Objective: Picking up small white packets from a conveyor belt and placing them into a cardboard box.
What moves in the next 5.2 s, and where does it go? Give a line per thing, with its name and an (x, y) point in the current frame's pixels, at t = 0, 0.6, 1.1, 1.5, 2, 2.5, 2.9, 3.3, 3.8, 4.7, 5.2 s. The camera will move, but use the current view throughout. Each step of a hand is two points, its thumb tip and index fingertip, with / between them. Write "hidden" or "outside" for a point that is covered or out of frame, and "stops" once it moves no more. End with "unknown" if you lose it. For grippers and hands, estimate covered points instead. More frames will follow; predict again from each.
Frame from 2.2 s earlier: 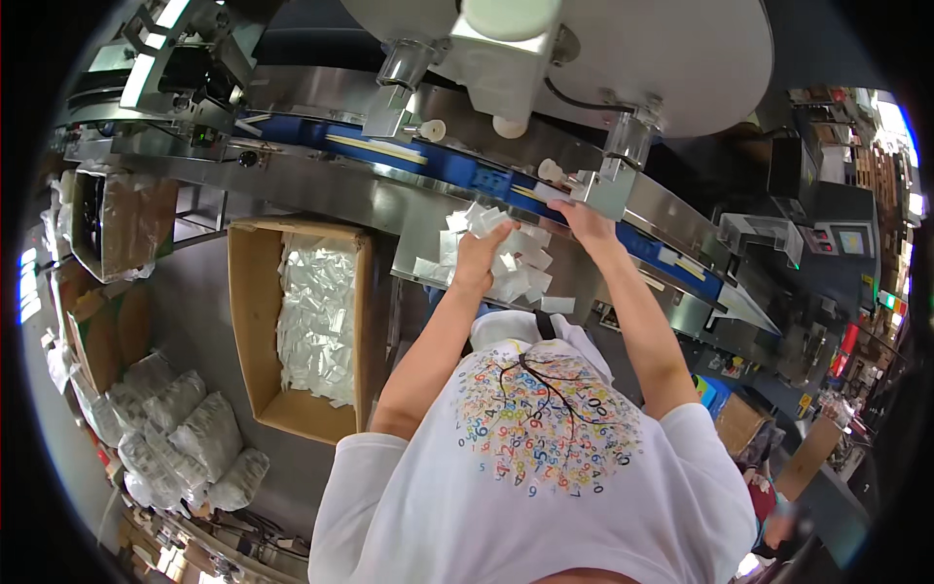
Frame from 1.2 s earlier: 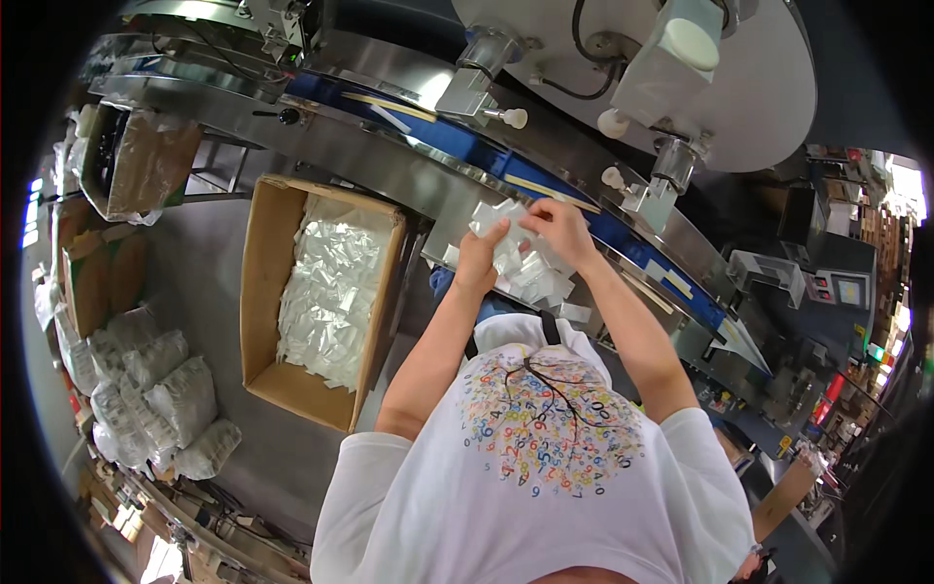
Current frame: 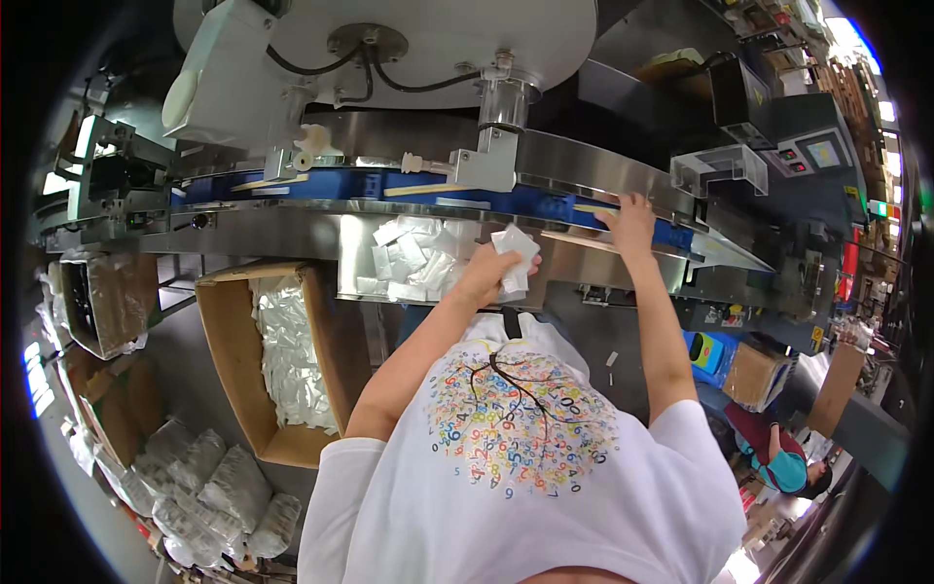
bunch of white packets: (515, 251) (493, 239) (492, 231) hidden hidden hidden hidden hidden hidden hidden hidden
left hand: (525, 258)/(530, 246) (512, 238)/(514, 227) (502, 225)/(500, 210) (509, 209)/(499, 194) (513, 204)/(504, 201) (498, 258)/(477, 236) (482, 250)/(470, 237) (453, 242)/(451, 237) (489, 246)/(491, 243) (344, 248)/(325, 253) (373, 240)/(337, 257)
right hand: (595, 212)/(604, 198) (548, 199)/(551, 192) (524, 205)/(539, 206) (560, 177)/(565, 178) (614, 247)/(620, 244) (523, 244)/(530, 235) (543, 214)/(548, 205) (552, 256)/(562, 251) (524, 245)/(529, 228) (525, 280)/(532, 277) (573, 202)/(584, 193)

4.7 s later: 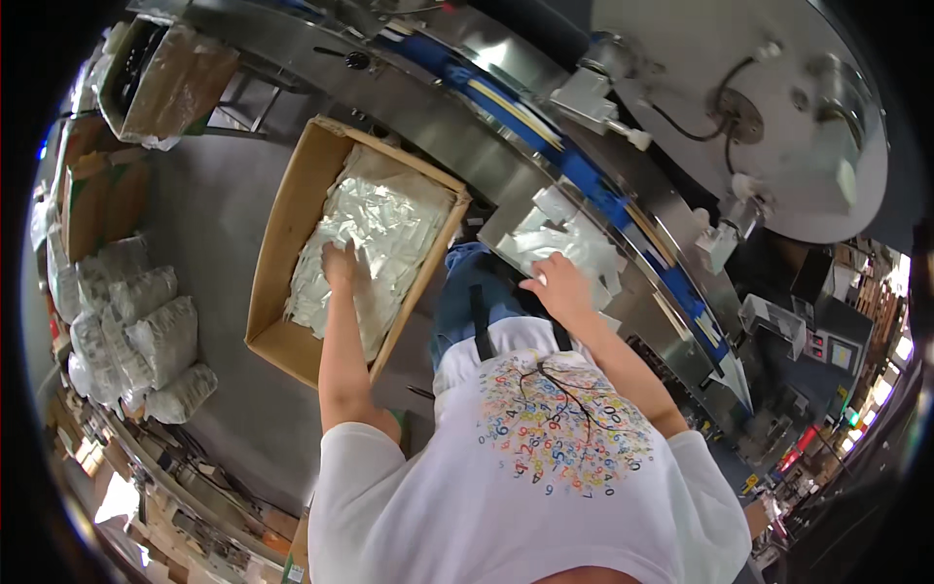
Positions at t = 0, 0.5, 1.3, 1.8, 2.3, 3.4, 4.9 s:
bunch of white packets: hidden hidden (306, 272) (496, 217) (520, 228) (603, 284) (640, 286)
left hand: (353, 239)/(334, 244) (382, 232)/(345, 248) (309, 275)/(304, 265) (516, 232)/(515, 221) (535, 243)/(536, 235) (609, 284)/(605, 274) (654, 288)/(646, 280)
right hand: (532, 278)/(539, 276) (583, 203)/(594, 195) (513, 208)/(521, 206) (559, 241)/(560, 229) (643, 244)/(644, 244) (686, 291)/(692, 287) (646, 307)/(646, 306)

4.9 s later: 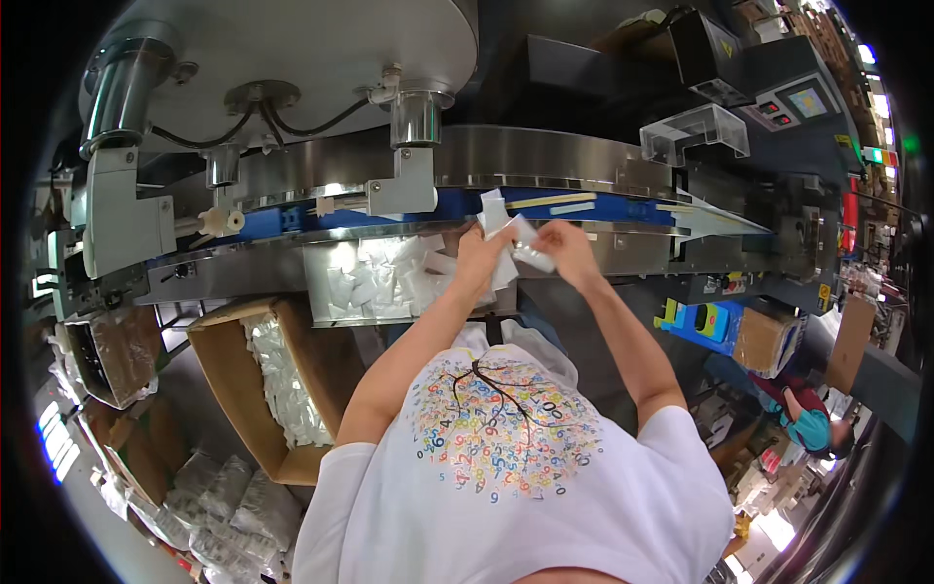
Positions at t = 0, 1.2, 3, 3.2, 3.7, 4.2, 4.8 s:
bunch of white packets: (498, 234) (391, 271) (249, 276) (282, 247) hidden hidden hidden
left hand: (511, 226)/(507, 221) (387, 271)/(390, 252) (244, 273)/(248, 260) (281, 244)/(282, 240) (278, 300)/(268, 296) (324, 285)/(305, 287) (277, 340)/(279, 341)
right hand: (532, 245)/(536, 242) (522, 183)/(517, 174) (262, 265)/(281, 266) (319, 206)/(333, 209) (313, 200)/(316, 184) (453, 229)/(460, 216) (443, 220)/(447, 195)

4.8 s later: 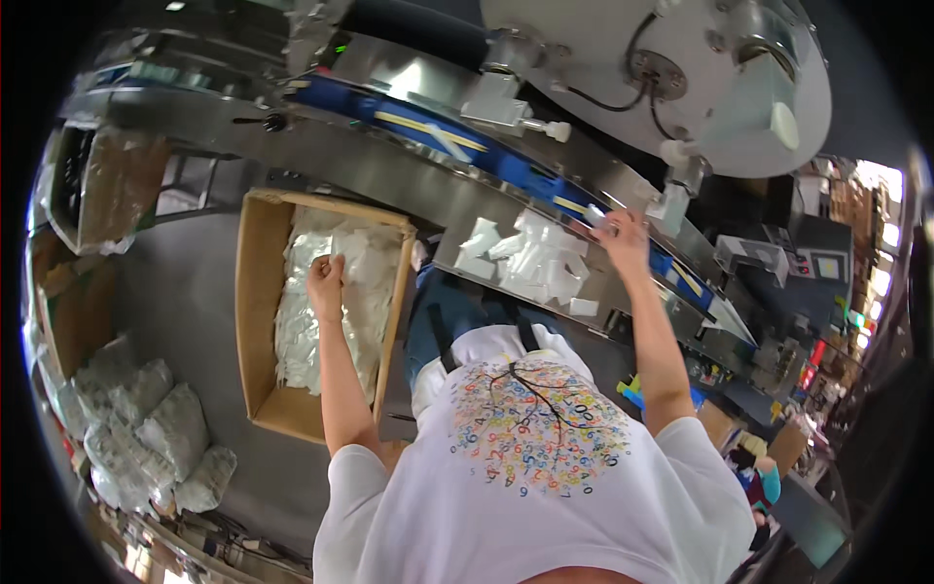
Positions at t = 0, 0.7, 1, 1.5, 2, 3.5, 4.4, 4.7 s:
bunch of white packets: hidden hidden hidden hidden hidden hidden (315, 279) (292, 309)
small white packet: hidden (510, 237) (538, 239) (517, 233) (435, 203) hidden hidden hidden
small white packet: hidden (591, 224) (663, 254) hidden hidden hidden hidden hidden
left hand: (342, 257)/(339, 259) (508, 251)/(502, 237) (537, 254)/(530, 241) (524, 249)/(510, 230) (448, 213)/(437, 192) (377, 232)/(355, 233) (312, 286)/(313, 274) (291, 307)/(283, 301)
right hand: (594, 234)/(608, 218) (604, 233)/(608, 225) (666, 258)/(669, 252) (601, 217)/(606, 208) (482, 177)/(492, 164) (373, 245)/(377, 241) (339, 285)/(336, 268) (597, 221)/(603, 221)

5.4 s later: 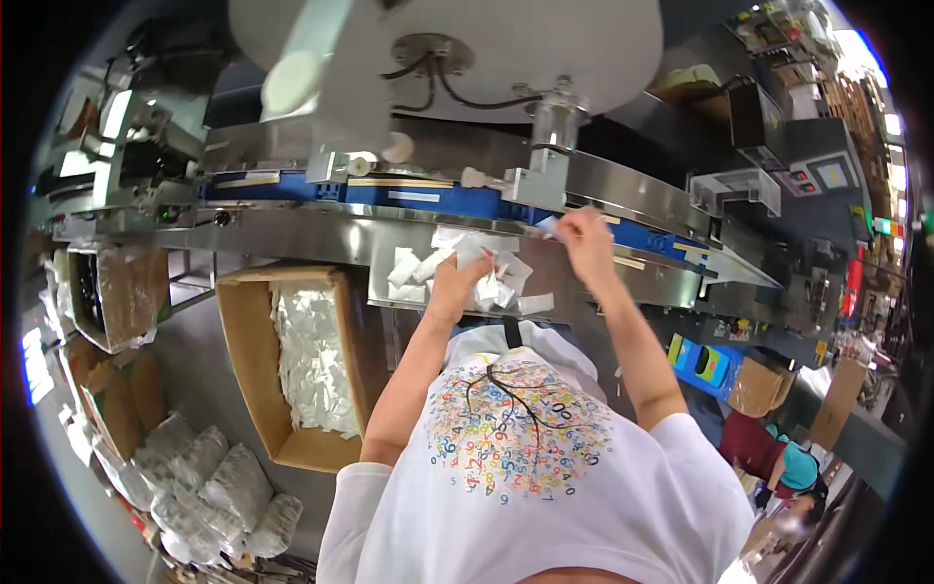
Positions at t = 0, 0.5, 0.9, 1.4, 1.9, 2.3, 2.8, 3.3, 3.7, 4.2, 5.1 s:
bunch of white packets: (467, 257) (522, 281) (517, 252) (486, 246) (463, 253) (496, 262) (519, 265) (490, 247) hidden hidden hidden
left hand: (489, 263)/(488, 254) (539, 275)/(535, 262) (522, 259)/(518, 248) (503, 250)/(501, 239) (480, 264)/(480, 249) (507, 261)/(508, 254) (529, 258)/(530, 255) (487, 238)/(491, 235) (391, 255)/(402, 239) (338, 376)/(317, 402) (325, 300)/(311, 298)
right hand: (564, 232)/(564, 228) (561, 230)/(563, 221) (530, 257)/(536, 251) (531, 239)/(537, 231) (479, 221)/(488, 215) (548, 249)/(554, 246) (591, 241)/(601, 245) (526, 229)/(534, 210) (426, 239)/(430, 221) (429, 260)/(416, 250) (393, 206)/(402, 195)

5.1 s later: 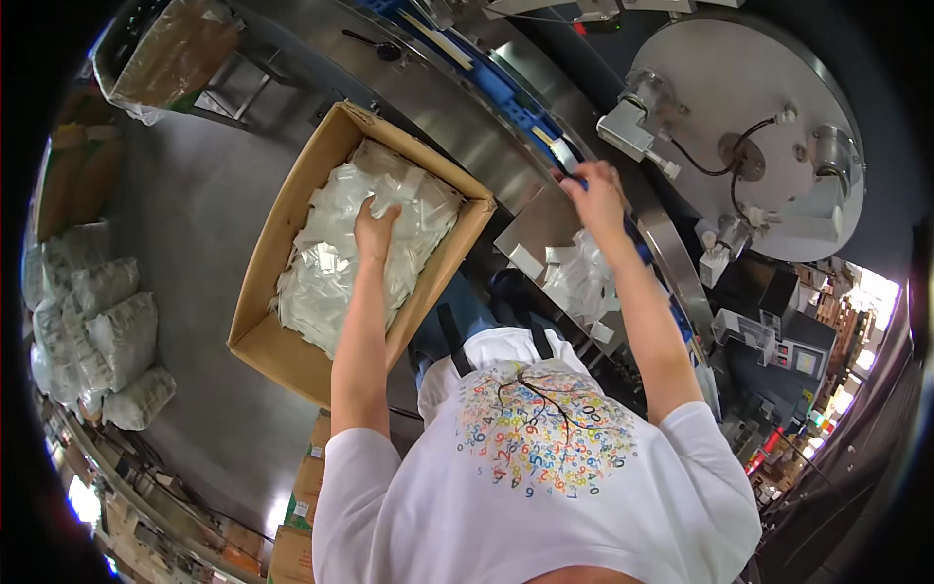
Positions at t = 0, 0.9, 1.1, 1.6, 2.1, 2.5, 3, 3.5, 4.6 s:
bunch of white packets: (379, 196) (508, 229) (519, 231) (527, 219) (526, 220) (523, 214) (509, 199) (485, 206) hidden
left hand: (398, 210)/(377, 197) (513, 230)/(514, 225) (525, 221)/(529, 216) (539, 213)/(536, 207) (532, 216)/(530, 200) (523, 212)/(523, 190) (509, 182)/(510, 168) (482, 184)/(473, 166) (379, 210)/(364, 191)
right hand: (568, 186)/(580, 184) (536, 200)/(538, 197) (579, 168)/(589, 164) (566, 162)/(570, 160) (543, 131)/(552, 123) (550, 134)/(547, 133) (537, 137)/(544, 136) (506, 92)/(515, 99) (392, 200)/(399, 193)

